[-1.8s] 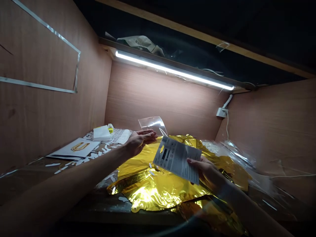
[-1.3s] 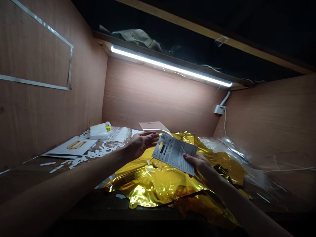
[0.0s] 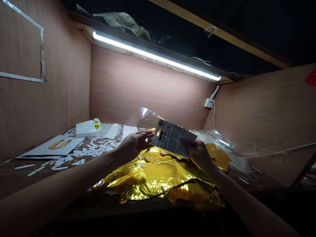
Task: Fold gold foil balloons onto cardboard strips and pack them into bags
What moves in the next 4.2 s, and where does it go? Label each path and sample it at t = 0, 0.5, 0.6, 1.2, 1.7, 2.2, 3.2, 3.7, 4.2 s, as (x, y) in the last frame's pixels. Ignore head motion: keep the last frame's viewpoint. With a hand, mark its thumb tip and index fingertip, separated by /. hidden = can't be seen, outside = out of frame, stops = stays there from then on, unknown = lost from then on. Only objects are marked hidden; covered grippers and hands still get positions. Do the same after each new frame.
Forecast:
printed cardboard card: (174, 138) (166, 140) (166, 140) (159, 140) (155, 137) (148, 133) (153, 139) (155, 145) (157, 144)
clear plastic bag: (146, 121) (138, 119) (140, 121) (142, 122) (143, 124) (147, 131) (153, 139) (155, 145) (157, 144)
left hand: (148, 134)/(152, 132) (149, 135)/(153, 133) (150, 135)/(153, 133) (146, 129)/(149, 128) (146, 127)/(147, 125) (147, 127)/(149, 129) (140, 125)/(142, 125) (145, 135)/(144, 135) (147, 135)/(144, 133)
right hand: (180, 141)/(187, 150) (172, 141)/(171, 144) (172, 141)/(170, 144) (169, 149)/(167, 158) (165, 148)/(165, 157) (158, 145)/(157, 154) (168, 151)/(167, 157) (171, 154)/(171, 162) (171, 154)/(173, 162)

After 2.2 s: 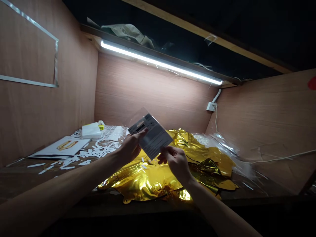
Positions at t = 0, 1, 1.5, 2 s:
printed cardboard card: (151, 136) (155, 141) (157, 147) (159, 146)
clear plastic bag: (149, 134) (155, 141) (157, 147) (159, 146)
left hand: (150, 130)/(151, 131) (142, 127)/(145, 128) (148, 138)/(146, 137) (150, 137)/(147, 136)
right hand: (160, 147)/(159, 156) (170, 153)/(169, 159) (172, 156)/(173, 165) (173, 157)/(174, 164)

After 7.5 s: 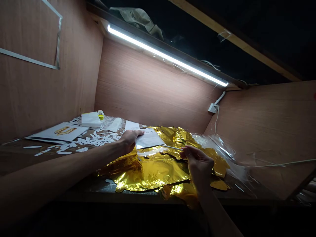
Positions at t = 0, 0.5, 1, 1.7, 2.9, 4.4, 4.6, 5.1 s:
printed cardboard card: (149, 138) (152, 140) (154, 142) (156, 140) (156, 151) (154, 142) (133, 121) (65, 133)
clear plastic bag: (149, 141) (153, 142) (154, 144) (156, 140) (156, 151) (154, 142) (133, 121) (65, 133)
thin clear straw: (171, 148) (167, 141) hidden hidden hidden hidden hidden hidden
left hand: (145, 134)/(145, 133) (147, 136)/(147, 135) (154, 137)/(155, 137) (157, 150)/(154, 151) (156, 149)/(151, 151) (151, 150)/(154, 135) (132, 123)/(134, 105) (62, 131)/(44, 128)
right hand: (183, 148)/(185, 146) (177, 151)/(173, 148) (169, 158)/(167, 146) (150, 160)/(149, 160) (168, 161)/(164, 162) (163, 145)/(160, 145) (165, 163)/(157, 150) (170, 146)/(167, 136)

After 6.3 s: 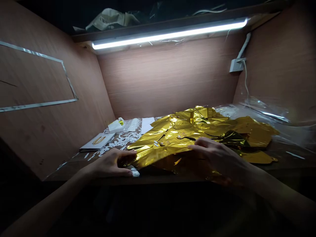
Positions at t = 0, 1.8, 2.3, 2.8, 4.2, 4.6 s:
gold foil balloon: (160, 150) (163, 142) (164, 137) (162, 139) (159, 138) (159, 139)
left hand: (130, 172)/(139, 153) (149, 148)/(150, 149) (146, 144)/(144, 145) (145, 146)/(147, 146) (146, 138)/(145, 130) (146, 139)/(147, 132)
right hand: (205, 153)/(188, 151) (159, 141)/(164, 143) (173, 123)/(177, 123) (178, 143)/(176, 140) (172, 142)/(169, 136) (174, 143)/(169, 136)

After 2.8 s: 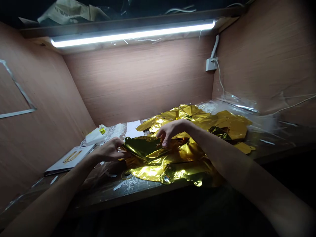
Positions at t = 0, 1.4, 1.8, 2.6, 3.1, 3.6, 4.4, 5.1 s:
gold foil balloon: (146, 147) (144, 144) (144, 146) (148, 145) (149, 144) (144, 146) (140, 148) (150, 142)
left hand: (128, 157)/(131, 156) (130, 147)/(129, 137) (130, 149)/(131, 140) (147, 164)/(148, 147) (133, 160)/(134, 146) (147, 168)/(149, 148) (144, 167)/(148, 150) (144, 166)/(148, 150)
right hand: (164, 149)/(162, 145) (159, 146)/(156, 140) stops

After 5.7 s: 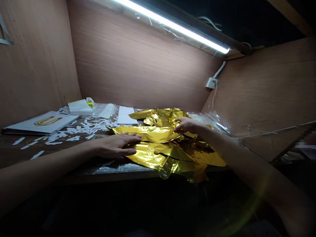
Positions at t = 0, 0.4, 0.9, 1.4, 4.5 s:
gold foil balloon: (146, 134) (140, 131) (132, 131) (132, 131) (127, 135)
left hand: (137, 152)/(144, 139) (137, 153)/(143, 139) (136, 155)/(142, 140) (135, 156)/(143, 140) (123, 141)/(128, 139)
right hand: (175, 131)/(173, 122) (159, 116)/(156, 113) (142, 148)/(140, 135) (145, 136)/(142, 136) unknown

